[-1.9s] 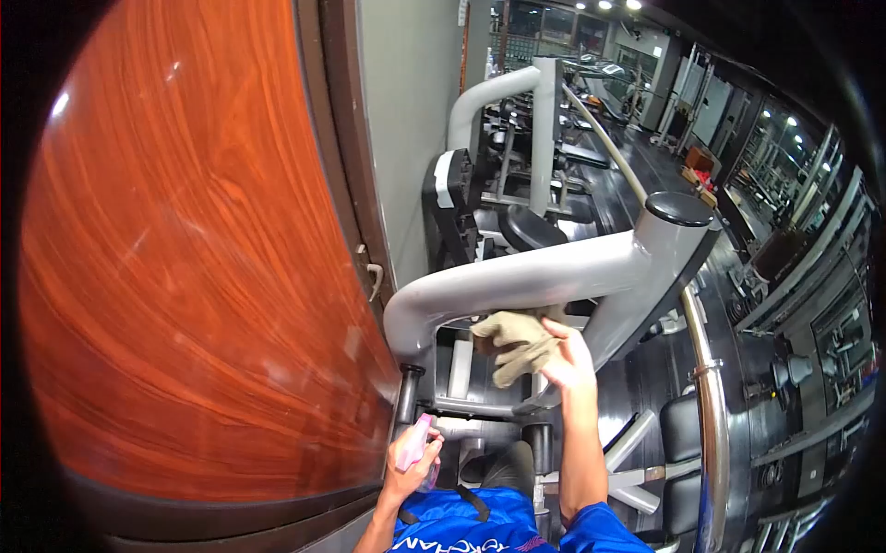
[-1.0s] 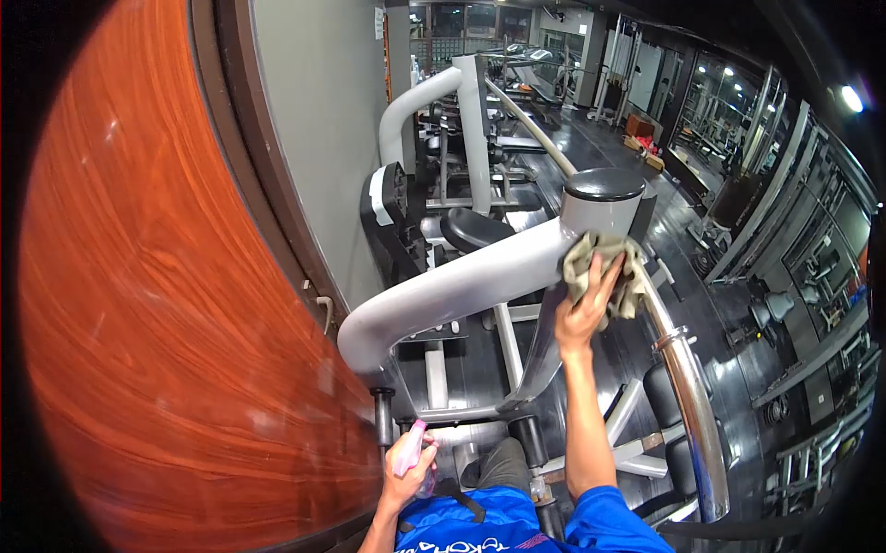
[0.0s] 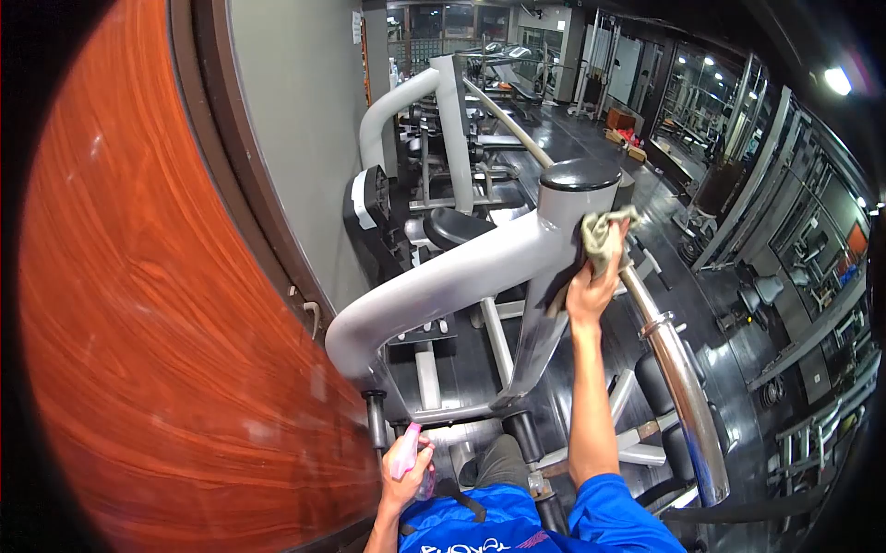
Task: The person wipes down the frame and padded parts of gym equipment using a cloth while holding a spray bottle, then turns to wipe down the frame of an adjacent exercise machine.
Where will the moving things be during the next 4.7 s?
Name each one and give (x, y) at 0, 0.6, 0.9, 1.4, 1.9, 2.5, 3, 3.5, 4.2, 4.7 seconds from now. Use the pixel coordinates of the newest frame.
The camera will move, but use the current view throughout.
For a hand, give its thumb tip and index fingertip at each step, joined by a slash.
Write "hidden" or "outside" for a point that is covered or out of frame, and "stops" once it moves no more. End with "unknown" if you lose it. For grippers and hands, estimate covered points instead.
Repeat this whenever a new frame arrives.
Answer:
olive khaki cleaning cloth: (604, 238) (574, 332) (544, 375) (618, 272) (587, 243) (647, 241) (556, 302) (586, 316) (548, 355) (585, 228)
pink spray bottle: (413, 460) (407, 471) (412, 471) (415, 479) (423, 479) (489, 483) (493, 470) (473, 468) (442, 465) (454, 460)
left hand: (430, 451)/(425, 438) (424, 461)/(418, 447) (428, 463)/(423, 449) (432, 471)/(427, 460) (443, 471)/(440, 461) (511, 484)/(511, 472) (517, 471)/(517, 456) (495, 465)/(495, 450) (462, 460)/(458, 444) (476, 451)/(474, 441)
right hand: (592, 264)/(615, 222) (565, 342)/(573, 323) (561, 366)/(561, 354) (626, 268)/(654, 251) (560, 260)/(605, 224) (663, 218)/(682, 194) (556, 311)/(564, 285) (577, 324)/(597, 304) (538, 359)/(550, 346) (574, 254)/(587, 209)

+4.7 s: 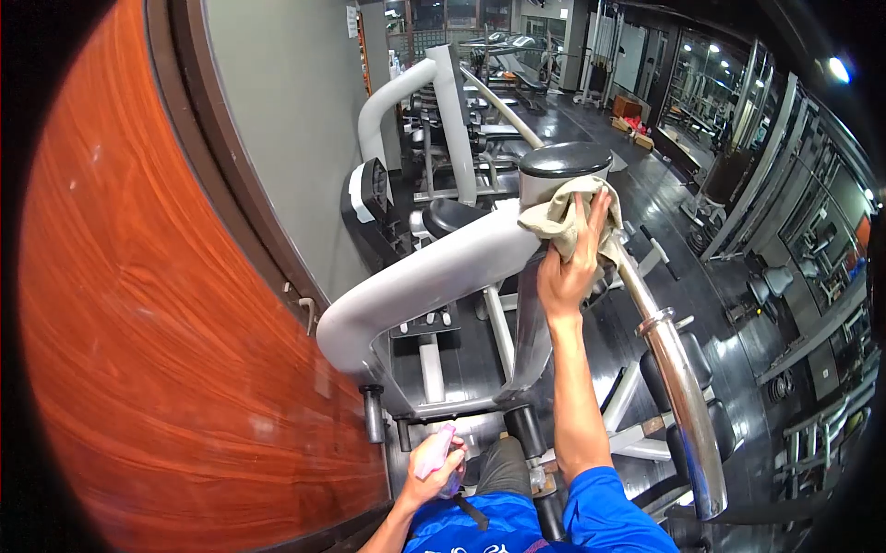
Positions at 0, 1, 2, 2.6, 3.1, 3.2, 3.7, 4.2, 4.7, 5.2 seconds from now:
olive khaki cleaning cloth: (572, 218) (578, 284) (567, 331) (577, 314) (568, 297) (560, 261) (520, 345) (528, 363) (546, 308) (522, 290)
pink spray bottle: (439, 460) (435, 454) (435, 451) (426, 457) (428, 459) (427, 461) (416, 461) (409, 464) (411, 464) (413, 471)
left hand: (461, 451)/(460, 441) (457, 446)/(453, 431) (456, 445)/(453, 433) (448, 452)/(446, 440) (448, 453)/(446, 441) (448, 453)/(446, 442) (436, 454)/(432, 443) (428, 455)/(424, 445) (429, 456)/(426, 444) (433, 462)/(429, 452)
right hand: (562, 246)/(572, 197) (566, 297)/(586, 278) (555, 340)/(564, 331) (564, 327)/(575, 314) (552, 313)/(570, 292) (542, 285)/(566, 247) (513, 363)/(515, 342) (543, 349)/(532, 343) (566, 301)/(559, 290) (516, 325)/(511, 281)

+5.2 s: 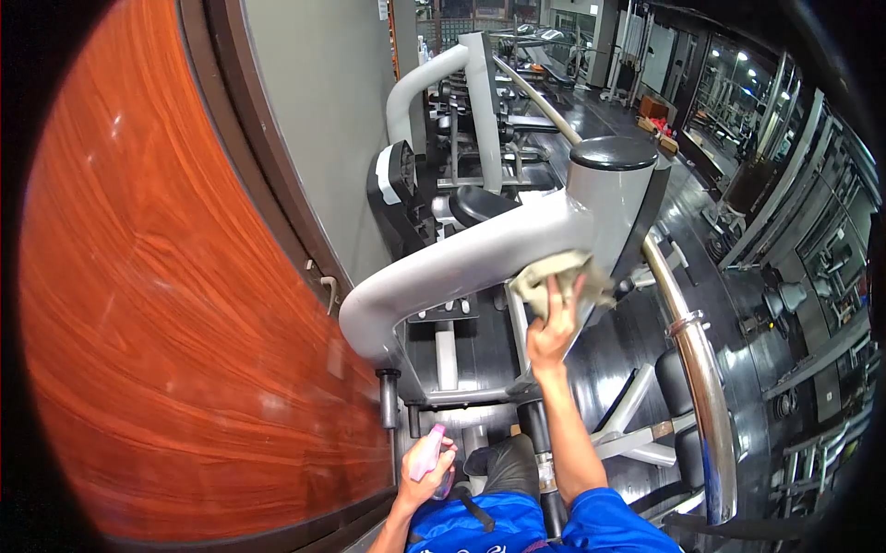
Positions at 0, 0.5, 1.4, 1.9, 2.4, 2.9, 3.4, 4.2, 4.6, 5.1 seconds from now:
olive khaki cleaning cloth: (558, 282) (524, 313) (532, 324) (527, 314) (440, 319) (408, 350) (539, 308) (450, 349) (624, 139) (651, 169)
pink spray bottle: (432, 460) (435, 462) (425, 453) (427, 447) (407, 455) (385, 464) (423, 448) (420, 446) (429, 448) (458, 447)
left hand: (453, 452)/(449, 441) (456, 453)/(452, 442) (444, 444)/(440, 433) (447, 440)/(443, 430) (423, 444)/(419, 434) (400, 452)/(395, 444) (441, 440)/(437, 429) (438, 435)/(435, 421) (450, 437)/(447, 428) (481, 445)/(483, 420)
right hand: (548, 316)/(547, 271) (549, 285)/(524, 279) (549, 319)/(539, 307) (555, 292)/(543, 280) (435, 326)/(442, 308) (404, 348)/(409, 336) (548, 307)/(555, 292) (473, 335)/(478, 308) (610, 194)/(607, 145) (667, 193)/(660, 141)

